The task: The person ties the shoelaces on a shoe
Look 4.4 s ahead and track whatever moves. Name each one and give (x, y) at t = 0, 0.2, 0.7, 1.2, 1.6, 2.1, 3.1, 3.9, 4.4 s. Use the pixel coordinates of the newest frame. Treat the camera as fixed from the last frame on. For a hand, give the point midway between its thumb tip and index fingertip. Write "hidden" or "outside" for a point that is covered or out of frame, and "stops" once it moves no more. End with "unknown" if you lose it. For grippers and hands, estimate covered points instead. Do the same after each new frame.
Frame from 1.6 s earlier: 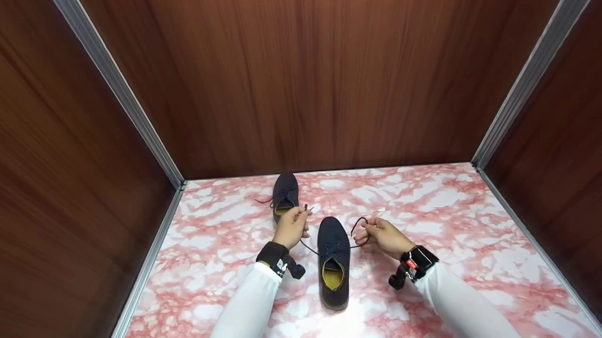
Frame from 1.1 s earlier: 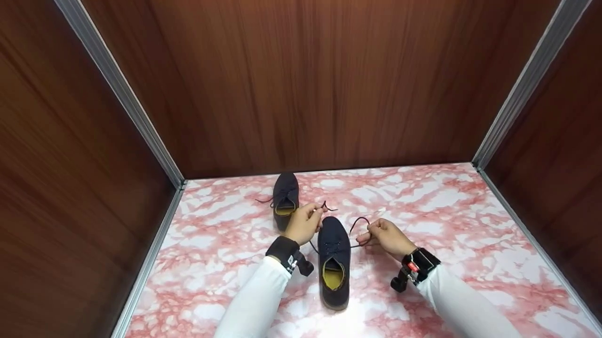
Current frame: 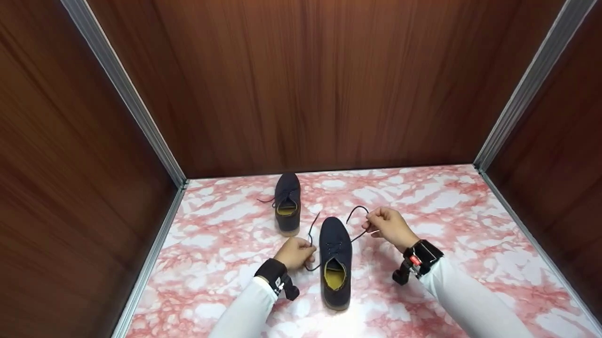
dark shoelace: (336, 251) (336, 251) (336, 250) (334, 247) (324, 244) (324, 243) (320, 245) (319, 244) (318, 240)
left hand: (319, 248) (318, 254) (320, 256) (321, 257) (322, 258) (320, 256) (316, 243) (309, 244) (291, 235)
right hand: (371, 215) (369, 212) (363, 209) (339, 204) (322, 213) (339, 227) (335, 256) (336, 251) (338, 247)

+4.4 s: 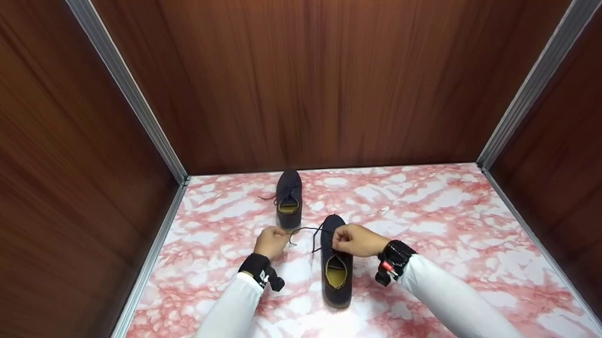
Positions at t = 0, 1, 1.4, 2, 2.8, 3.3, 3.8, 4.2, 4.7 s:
dark shoelace: (320, 238) (320, 238) (324, 237) (331, 243) stops
left hand: (292, 233) (300, 230) (309, 235) (329, 252) (326, 247) (327, 248) (322, 238) (327, 243) (329, 240)
right hand: (339, 245) (340, 238) (346, 232) stops

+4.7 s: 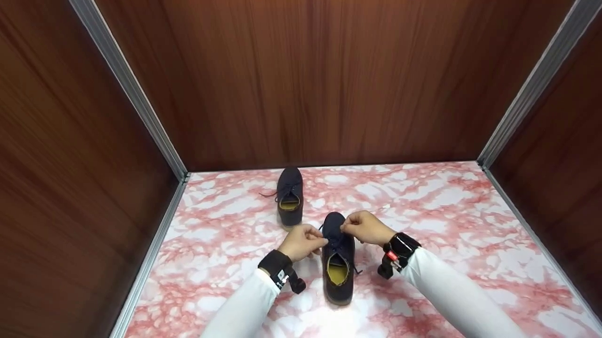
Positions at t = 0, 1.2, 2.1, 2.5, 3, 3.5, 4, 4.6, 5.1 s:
right hand: (347, 228) (349, 249) (350, 249) (352, 245) (349, 241) (340, 238) (344, 238) stops

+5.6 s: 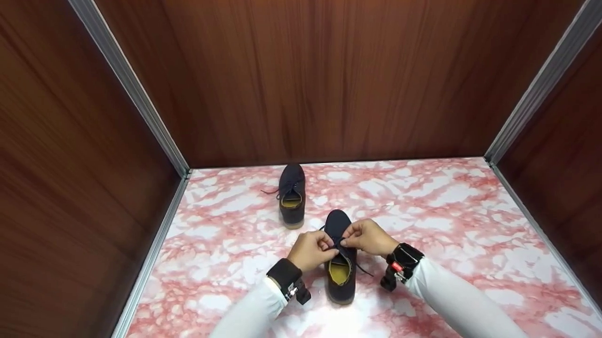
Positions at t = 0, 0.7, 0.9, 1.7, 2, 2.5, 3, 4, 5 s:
left hand: (339, 246) (340, 239) (341, 242) (342, 243) (342, 243) (336, 238) (321, 232) (321, 238) (324, 239)
right hand: (347, 240) (347, 239) (348, 239) (358, 239) (353, 256) (355, 245) (370, 233) (364, 243) (366, 245)

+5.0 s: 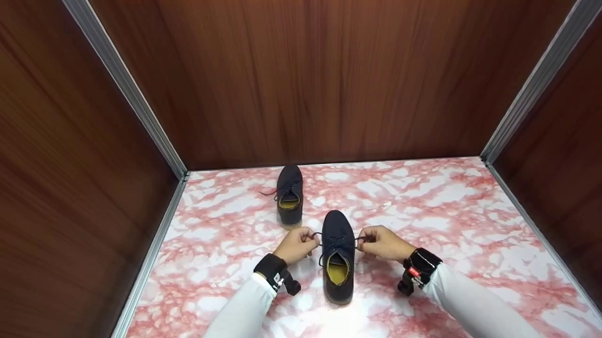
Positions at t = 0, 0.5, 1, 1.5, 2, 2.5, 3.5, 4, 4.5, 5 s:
left hand: (322, 239) (323, 239) (320, 237) (313, 239) (307, 242) (312, 246) (311, 246) (311, 244) (315, 243) (328, 247)
right hand: (363, 245) (368, 245) (372, 238) (383, 236) (387, 237) (382, 239) (382, 241) (383, 238) (382, 230) (361, 247)

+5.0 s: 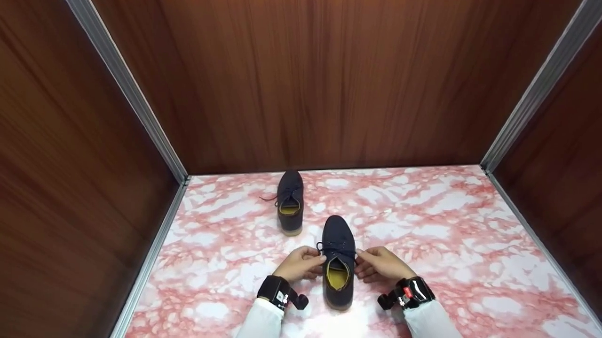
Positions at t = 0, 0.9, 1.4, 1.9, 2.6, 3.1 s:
navy shoe with yellow insole: (339, 261) (337, 254) (336, 232) (332, 213) (330, 203) (330, 202)
dark shoelace: (339, 251) (337, 243) (336, 223) (333, 206) (331, 195) (331, 194)
left hand: (328, 254) (336, 257) (336, 239) (336, 223) (332, 211) (331, 213)
right hand: (361, 254) (353, 257) (352, 236) (348, 218) (348, 204) (347, 207)

